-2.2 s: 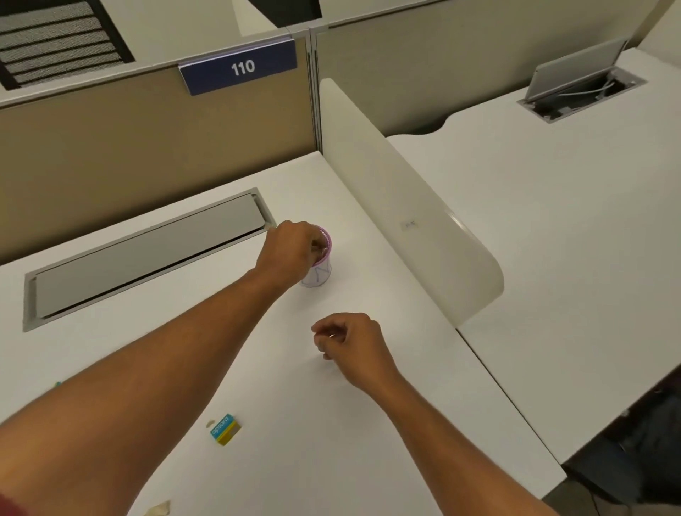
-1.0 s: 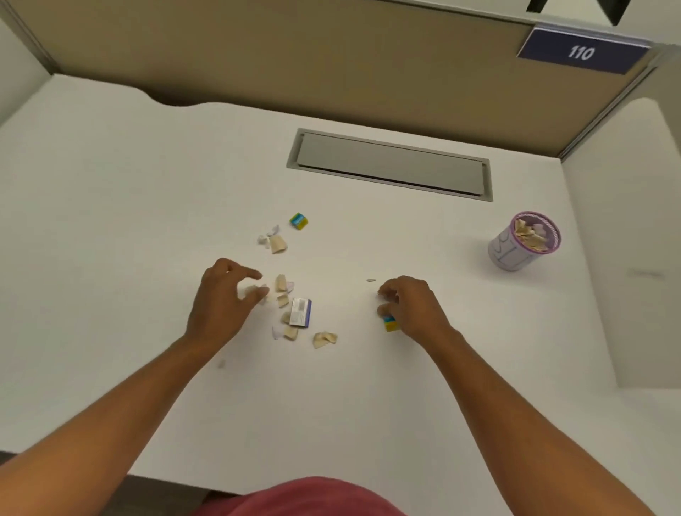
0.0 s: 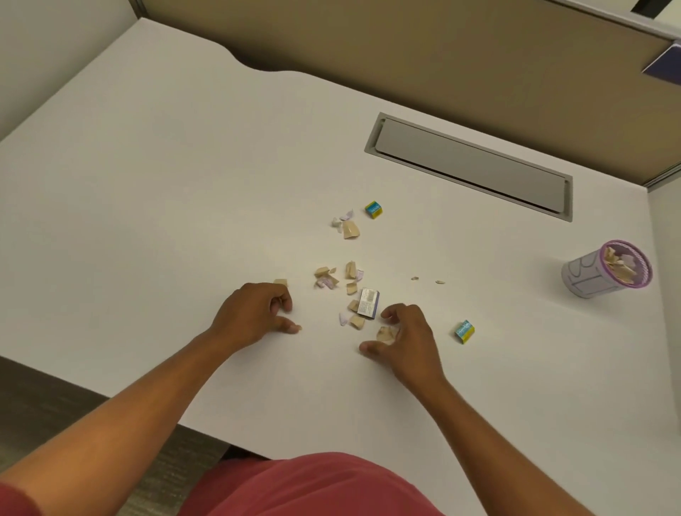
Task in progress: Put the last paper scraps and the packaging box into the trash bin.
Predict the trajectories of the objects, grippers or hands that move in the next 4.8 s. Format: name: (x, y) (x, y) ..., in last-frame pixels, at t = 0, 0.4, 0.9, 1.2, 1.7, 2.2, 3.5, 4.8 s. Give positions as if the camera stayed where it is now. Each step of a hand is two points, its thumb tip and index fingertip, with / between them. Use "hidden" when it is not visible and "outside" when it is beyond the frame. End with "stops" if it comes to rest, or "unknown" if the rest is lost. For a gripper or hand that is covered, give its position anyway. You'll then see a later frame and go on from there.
blue and white packaging box: (368, 303) (368, 303) (380, 327) (390, 367) (389, 361) stops
bunch of beige and white paper scraps: (343, 280) (343, 280) (343, 280) (359, 279) (368, 266) (365, 268) (353, 292) (353, 285)
pinch of paper scraps: hidden hidden hidden hidden hidden (374, 277) (369, 290) (546, 304)
left hand: (300, 331)/(283, 313) (326, 294)/(315, 288) (324, 330)/(305, 276) (371, 310)/(342, 260) (335, 267)/(317, 239) (344, 249)/(348, 234) (327, 279)/(326, 247) (438, 289)/(449, 261)
right hand: (361, 347)/(381, 321) (381, 310)/(389, 288) (377, 338)/(386, 317) (384, 382)/(394, 355) (410, 286)/(446, 270) (387, 271)/(395, 244) (371, 300)/(366, 261) (537, 307)/(539, 302)

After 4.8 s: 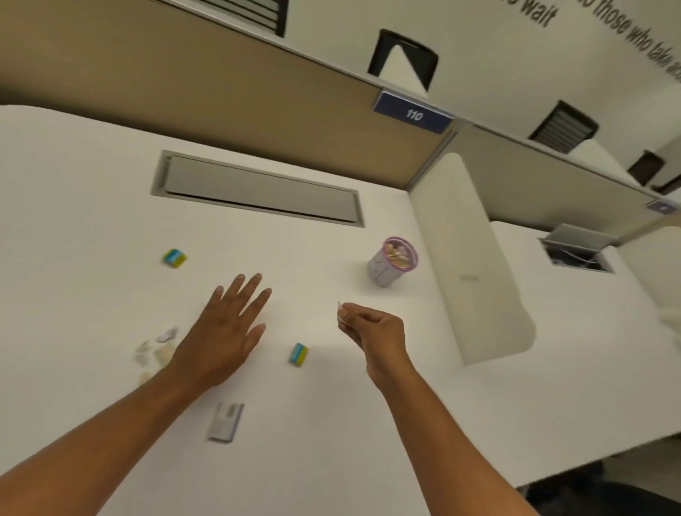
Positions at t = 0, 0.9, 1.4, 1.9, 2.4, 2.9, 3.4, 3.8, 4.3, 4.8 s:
bunch of beige and white paper scraps: (156, 352) (156, 352) (156, 352) (156, 352) (156, 352) (156, 352) (161, 361) (165, 368) (172, 363) (221, 341)
pinch of paper scraps: (342, 311) (392, 252) (391, 254) (387, 254) (393, 255) stops
left hand: (258, 325)/(263, 292) (289, 314)/(287, 283) (289, 314)/(287, 282) (289, 315)/(287, 283) (257, 287)/(263, 265) (98, 331)/(101, 306) (89, 328)/(96, 307) (87, 329)/(95, 311) stops
right hand: (341, 313)/(342, 308) (395, 257)/(389, 257) (398, 253)/(395, 249) (391, 255)/(386, 254) (390, 251)/(389, 251) (204, 347)/(200, 331) (150, 370)/(141, 359) (174, 382)/(137, 344) (189, 371)/(175, 366) (227, 336)/(221, 332)

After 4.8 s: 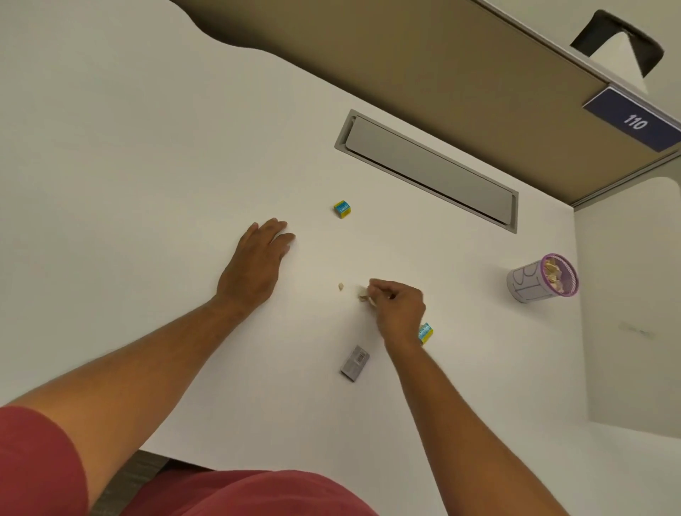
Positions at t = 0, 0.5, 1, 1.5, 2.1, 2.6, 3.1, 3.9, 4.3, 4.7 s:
teal and yellow small box: (425, 333) (425, 333) (425, 333) (425, 333) (425, 333) (425, 333) (425, 333) (425, 333) (468, 316) (501, 296)
bunch of beige and white paper scraps: (367, 295) (372, 286) (363, 289) (448, 294) (555, 267) (569, 279) (572, 276) (564, 274) stops
left hand: (278, 246)/(285, 236) (284, 254)/(290, 244) (334, 292)/(333, 292) (378, 279)/(377, 285) (524, 279)/(519, 283) (575, 266)/(568, 259) (564, 278)/(574, 270) (448, 290)/(454, 273) stops
right hand: (373, 292)/(369, 287) (381, 288)/(374, 288) (377, 312)/(366, 306) (448, 285)/(447, 278) (564, 273)/(557, 272) (608, 284)/(597, 273) (570, 289)/(550, 292) (449, 335)/(456, 314) (467, 318)/(474, 307) (559, 271)/(556, 272)

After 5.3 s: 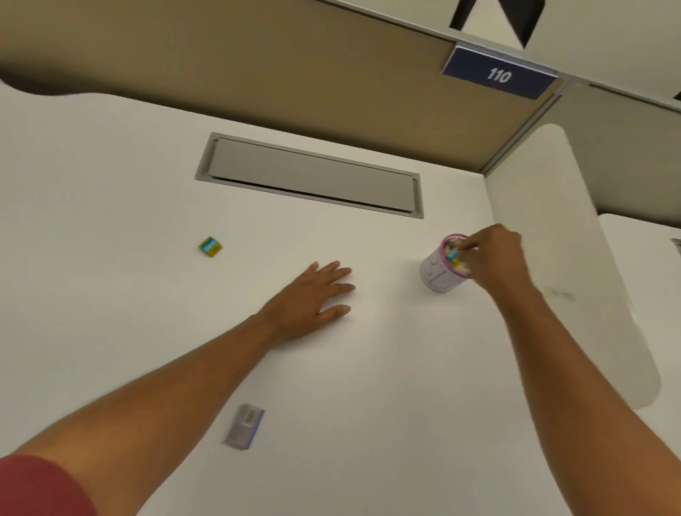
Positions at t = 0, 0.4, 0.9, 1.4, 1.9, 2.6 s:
teal and yellow small box: (211, 247) (211, 247) (232, 258) (254, 264) (410, 265) (471, 246)
blue and white packaging box: (245, 427) (245, 427) (253, 411) (336, 356) (481, 258) (464, 262)
left hand: (346, 305)/(353, 285) (234, 265)/(230, 242) (221, 268)/(227, 252) (244, 269)/(255, 258) (413, 266)/(412, 256) (470, 244)/(468, 236)
right hand: (464, 254)/(460, 248) (342, 329)/(344, 324) (226, 414)/(252, 382) (335, 353)/(341, 347) (489, 260)/(495, 251) (484, 254)/(484, 243)

